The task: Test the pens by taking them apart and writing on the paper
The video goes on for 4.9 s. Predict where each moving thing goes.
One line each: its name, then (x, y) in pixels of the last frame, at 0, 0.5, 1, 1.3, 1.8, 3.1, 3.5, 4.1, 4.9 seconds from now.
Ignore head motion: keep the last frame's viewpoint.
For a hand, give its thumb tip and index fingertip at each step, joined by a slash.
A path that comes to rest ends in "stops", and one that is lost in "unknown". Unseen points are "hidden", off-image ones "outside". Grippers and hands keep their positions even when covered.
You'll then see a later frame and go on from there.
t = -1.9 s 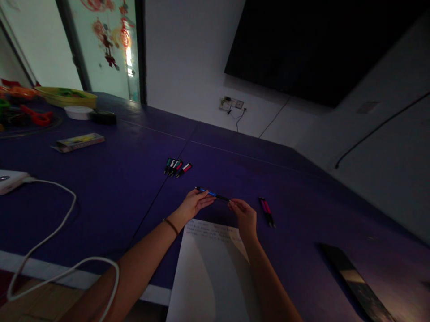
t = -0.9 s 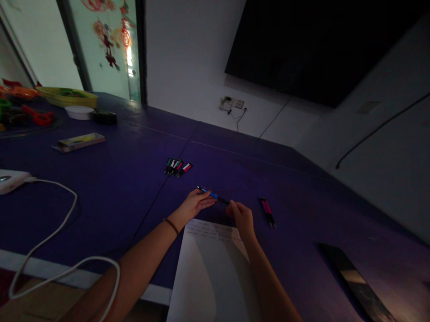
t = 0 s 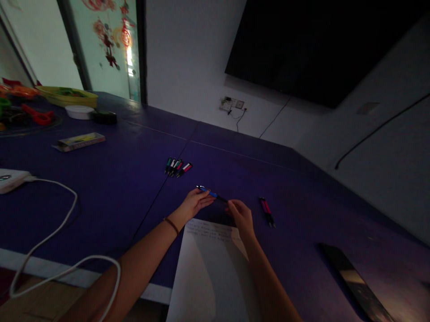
blue and black pen: (213, 194) (214, 195) (213, 195) (212, 194) (214, 196) (212, 193) (211, 209) (222, 206) (222, 210)
left hand: (210, 192)/(209, 192) (210, 194)/(211, 192) (210, 193)/(210, 193) (210, 192)/(209, 193) (211, 193)/(212, 194) (210, 193)/(211, 190) (211, 204)/(216, 202) (220, 206)/(220, 199) (214, 203)/(222, 210)
right hand: (228, 203)/(227, 204) (232, 201)/(227, 208) (229, 203)/(226, 210) (226, 204)/(224, 205) (229, 203)/(226, 211) (222, 206)/(219, 210) (208, 216)/(212, 201) (221, 205)/(219, 204) (226, 206)/(227, 196)

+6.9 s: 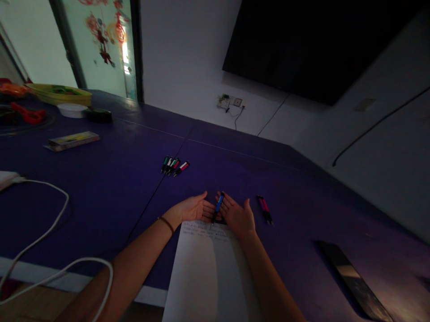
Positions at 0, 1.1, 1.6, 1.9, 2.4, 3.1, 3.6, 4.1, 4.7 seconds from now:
left hand: (207, 193)/(219, 211) (211, 198)/(217, 211) (210, 198)/(217, 211) (210, 198)/(216, 210) (212, 201)/(216, 210) (215, 218)/(221, 215) stops
right hand: (247, 196)/(224, 193) (245, 196)/(222, 194) (244, 197)/(221, 194) (242, 197)/(221, 194) (236, 196)/(222, 195) (222, 207)/(225, 193) stops

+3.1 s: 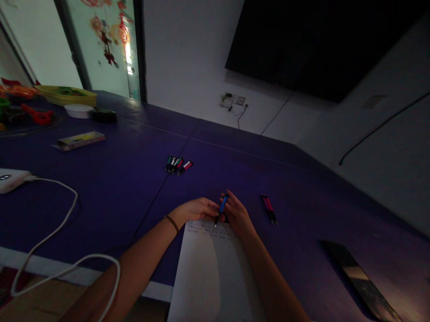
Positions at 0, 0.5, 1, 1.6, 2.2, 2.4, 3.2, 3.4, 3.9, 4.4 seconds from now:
blue and black pen: (221, 210) (221, 210) (221, 211) (221, 211) (219, 212) (220, 212) (226, 206) (226, 205) (236, 203) (252, 209)
left hand: (219, 217)/(225, 214) (219, 217)/(224, 214) (219, 217)/(225, 213) (219, 216)/(224, 213) (218, 218)/(224, 214) (219, 216)/(224, 213) (222, 217)/(226, 218) (222, 216)/(227, 215) (222, 213)/(225, 213) (239, 267)/(237, 264)
right hand: (226, 206)/(228, 192) (225, 205)/(228, 192) (225, 206)/(226, 194) (225, 205)/(226, 193) (225, 205)/(225, 196) (225, 205)/(226, 195) (234, 200)/(232, 197) (227, 202)/(222, 201) (239, 197)/(234, 200) (248, 197)/(249, 210)

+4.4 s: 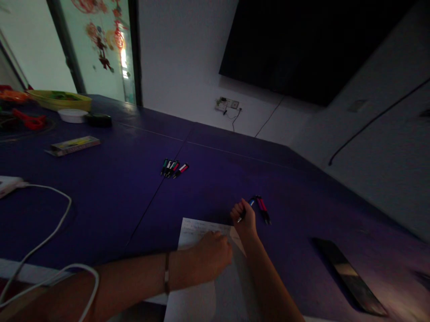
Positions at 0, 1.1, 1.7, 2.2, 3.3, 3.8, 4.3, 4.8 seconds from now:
blue and black pen: (247, 209) (254, 238) (252, 235) (252, 235) (253, 235) (252, 235) (262, 238) (259, 239)
left hand: (234, 266)/(233, 263) (234, 290)/(230, 268) stops
right hand: (242, 197)/(244, 210) (231, 231)/(235, 242) (233, 233)/(235, 242) (234, 233)/(235, 242) (235, 232)/(236, 241) (235, 232)/(236, 240) (242, 225)/(243, 239) (237, 229)/(240, 241)

